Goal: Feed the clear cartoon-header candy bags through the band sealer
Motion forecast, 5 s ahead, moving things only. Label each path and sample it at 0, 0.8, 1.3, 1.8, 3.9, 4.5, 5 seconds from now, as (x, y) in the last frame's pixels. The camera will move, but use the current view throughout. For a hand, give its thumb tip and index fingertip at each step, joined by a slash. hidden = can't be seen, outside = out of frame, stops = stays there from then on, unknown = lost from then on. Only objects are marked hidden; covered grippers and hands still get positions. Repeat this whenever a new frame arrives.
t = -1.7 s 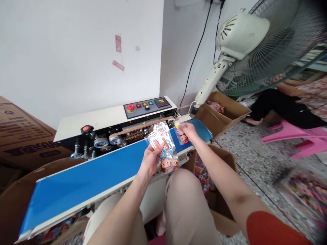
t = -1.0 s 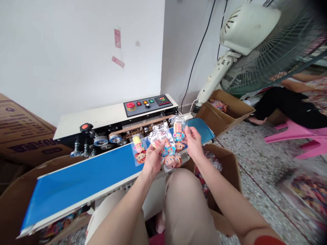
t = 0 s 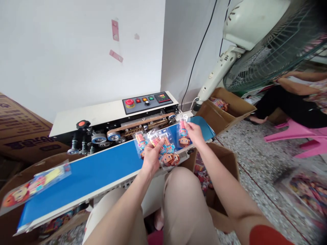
blue cartoon bag with red candy: (183, 131) (140, 145) (140, 145) (140, 145) hidden hidden hidden
blue cartoon bag with red candy: hidden (186, 135) (158, 143) (125, 153) hidden hidden hidden
left hand: (165, 139)/(163, 139) (163, 139)/(161, 138) (162, 138)/(161, 137) (162, 137)/(162, 135) (181, 150)/(181, 146) stops
right hand: (183, 123)/(184, 131) (186, 124)/(186, 127) (168, 135)/(168, 139) (187, 124)/(188, 127) unknown

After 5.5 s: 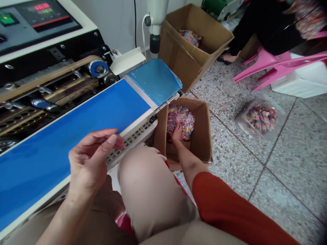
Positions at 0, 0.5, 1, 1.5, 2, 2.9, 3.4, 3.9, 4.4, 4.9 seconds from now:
second bunch of clear cartoon candy bags: hidden hidden hidden (178, 125) (158, 136) (45, 151) (49, 139) (27, 148) (43, 139) (39, 138)
clear cartoon bag with pink candy: hidden hidden hidden hidden hidden hidden (76, 90) (117, 97) outside outside
left hand: (115, 138)/(114, 131) (120, 143)/(118, 135) (121, 144)/(118, 136) (122, 144)/(121, 135) (152, 167)/(123, 108) (51, 169)/(66, 137) (41, 154)/(58, 128) (22, 159)/(52, 133) (38, 148)/(58, 125) (31, 144)/(52, 123)
right hand: (169, 131)/(176, 124) (170, 131)/(170, 125) (170, 132)/(168, 128) (176, 119)/(180, 117) (149, 140)/(172, 112) (59, 97)/(72, 101) (85, 100)/(94, 96) (108, 85)/(118, 89) (59, 93)/(80, 101) (75, 78)/(103, 93)

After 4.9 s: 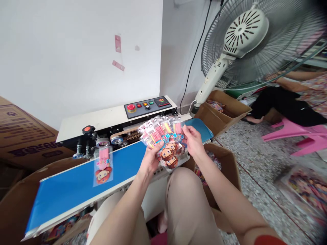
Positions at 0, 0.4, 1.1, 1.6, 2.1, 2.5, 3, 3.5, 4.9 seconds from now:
blue cartoon bag with striped candy: (178, 131) (183, 131) (139, 147) (139, 147) (139, 147) hidden hidden hidden hidden
blue cartoon bag with yellow candy: hidden hidden (184, 131) (158, 142) (118, 159) (118, 159) hidden hidden hidden
blue cartoon bag with pink candy: hidden hidden hidden (172, 133) (187, 128) (174, 132) (139, 151) (139, 151) hidden
clear cartoon bag with pink candy: hidden hidden hidden hidden hidden hidden hidden (186, 130) (94, 168)
left hand: (164, 143)/(162, 138) (164, 143)/(163, 136) (166, 143)/(164, 139) (169, 144)/(167, 138) stops
right hand: (185, 126)/(184, 131) (184, 121)/(184, 124) (182, 123)/(184, 128) (177, 127)/(175, 131) (190, 122)/(189, 123) (178, 124)/(177, 125) (174, 133)/(176, 135) (191, 124)/(191, 126) (182, 126)/(182, 126)

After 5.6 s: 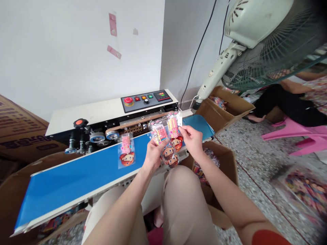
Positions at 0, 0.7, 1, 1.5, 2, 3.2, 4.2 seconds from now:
second bunch of clear cartoon candy bags: (162, 142) (160, 141) (160, 140) (163, 142) (164, 144) (163, 146) (159, 148)
clear cartoon bag with pink and yellow candy: (175, 131) (172, 131) (172, 132) (107, 159) (107, 159) hidden hidden
clear cartoon bag with yellow candy: hidden hidden hidden (181, 130) (144, 139) (144, 139) hidden
clear cartoon bag with pink candy: hidden hidden hidden hidden (182, 130) (106, 160) hidden
clear cartoon candy bag: hidden hidden hidden hidden hidden (178, 131) (147, 132)
right hand: (181, 128)/(179, 130) (180, 121)/(176, 123) (175, 130)/(171, 128) (178, 123)/(181, 124) (184, 125)/(183, 128) (179, 128)/(177, 129) (175, 134)/(174, 133)

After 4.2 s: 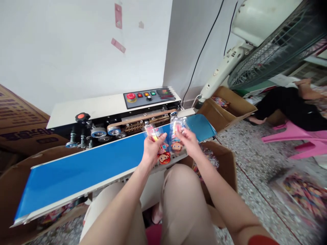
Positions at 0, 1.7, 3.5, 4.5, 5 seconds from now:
third bunch of clear cartoon candy bags: hidden hidden (201, 162) (195, 148) (176, 137)
red-haired cartoon bag with yellow candy: (161, 148) (150, 146) hidden hidden hidden
left hand: (167, 134)/(163, 135) (178, 142)/(175, 142) (183, 154)/(182, 154) (202, 156)/(196, 148) (181, 142)/(178, 136)
right hand: (178, 132)/(176, 131) (207, 167)/(209, 168) (196, 163)/(193, 159) (188, 140)/(186, 135) (189, 135)/(185, 135)

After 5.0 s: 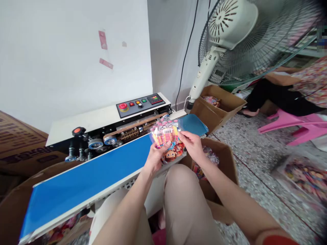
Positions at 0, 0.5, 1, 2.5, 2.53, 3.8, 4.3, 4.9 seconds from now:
third bunch of clear cartoon candy bags: (167, 139) (158, 137) (156, 137) (156, 140) stops
clear cartoon bag with multicolored candy: hidden (180, 129) (169, 128) (31, 194) (31, 194) hidden hidden hidden
blue cartoon bag with red candy: hidden hidden hidden (176, 128) (174, 128) (74, 175) hidden hidden
clear cartoon bag with yellow candy: hidden hidden hidden hidden hidden (178, 127) (151, 140) (108, 160)
clear cartoon bag with yellow candy: hidden hidden hidden hidden hidden (160, 133) (163, 133) (174, 131)
left hand: (171, 143)/(170, 138) (163, 139)/(161, 135) (160, 138)/(159, 136) (160, 138)/(158, 134) (160, 138)/(158, 134) (158, 137)/(158, 134) (159, 136)/(159, 134) (160, 138)/(159, 137)
right hand: (178, 135)/(176, 136) (188, 126)/(184, 128) (172, 121)/(172, 124) (178, 120)/(178, 122) (177, 120)/(177, 121) (183, 120)/(184, 124) (167, 130)/(166, 132) (175, 122)/(175, 123)

